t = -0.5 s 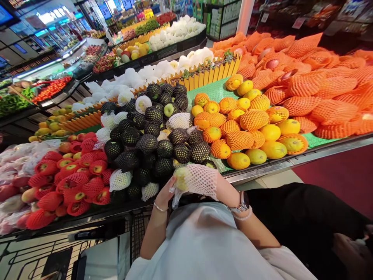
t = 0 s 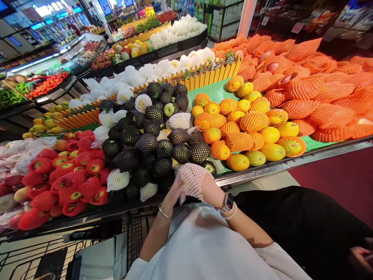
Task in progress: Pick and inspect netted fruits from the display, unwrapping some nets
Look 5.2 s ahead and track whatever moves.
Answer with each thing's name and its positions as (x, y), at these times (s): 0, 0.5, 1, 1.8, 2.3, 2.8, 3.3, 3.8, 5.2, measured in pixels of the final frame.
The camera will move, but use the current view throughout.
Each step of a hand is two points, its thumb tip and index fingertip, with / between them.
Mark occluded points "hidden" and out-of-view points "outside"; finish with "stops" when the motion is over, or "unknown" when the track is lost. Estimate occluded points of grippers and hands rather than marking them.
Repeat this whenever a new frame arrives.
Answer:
left hand: (184, 179)/(187, 170) (176, 173)/(184, 179) (185, 184)/(180, 167) (184, 185)/(183, 169) (186, 185)/(182, 171) (188, 190)/(183, 184) (180, 178)/(182, 179) (176, 175)/(181, 177) (180, 191)/(181, 194)

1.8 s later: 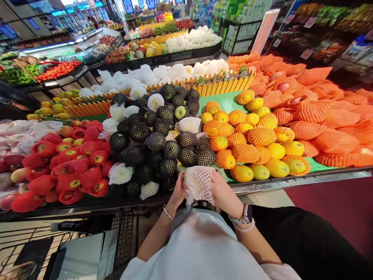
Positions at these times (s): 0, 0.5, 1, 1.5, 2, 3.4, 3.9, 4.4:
left hand: (190, 188)/(188, 172) (192, 188)/(188, 174) (194, 193)/(190, 186) (187, 180)/(188, 181) (183, 176)/(186, 179) (184, 193)/(186, 196) (185, 189)/(187, 189) (184, 191)/(179, 195)

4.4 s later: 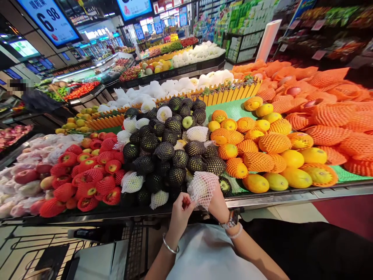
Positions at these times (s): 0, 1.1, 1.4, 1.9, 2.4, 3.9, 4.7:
pale green fruit in white foam net: (202, 189) (189, 186) (186, 190) (185, 197) (184, 205) (178, 195) (188, 199)
left hand: (194, 201)/(189, 205) (182, 193)/(191, 186) (173, 190)/(181, 182) unknown
right hand: (195, 192)/(199, 172) (183, 191)/(182, 175) (179, 193)/(175, 179) (192, 203)/(186, 201) (180, 202)/(177, 191) (192, 201)/(186, 197) (193, 213)/(186, 193)

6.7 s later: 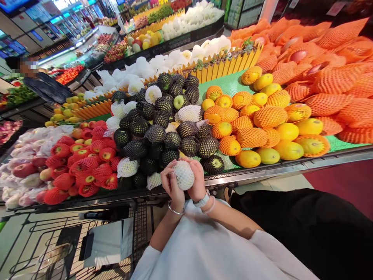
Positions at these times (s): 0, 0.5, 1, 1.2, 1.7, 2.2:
pale green fruit in white foam net: (184, 175) (182, 178) (175, 175) (171, 176) (164, 175) (176, 184)
left hand: (171, 174)/(175, 170) (168, 176)/(174, 166) (161, 172)/(168, 165) (158, 174)/(165, 167) (150, 171)/(158, 164) (171, 174)/(173, 166)

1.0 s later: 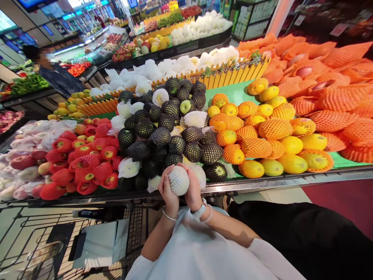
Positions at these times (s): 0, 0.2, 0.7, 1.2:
pale green fruit in white foam net: (179, 180) (176, 181) (167, 179) (179, 189)
left hand: (166, 175)/(173, 169) (163, 177)/(169, 171) (154, 173)/(162, 167) (174, 178)/(177, 170)
right hand: (189, 170)/(179, 165) (184, 170)/(175, 166) (185, 176)/(181, 155) (181, 190)/(172, 184)

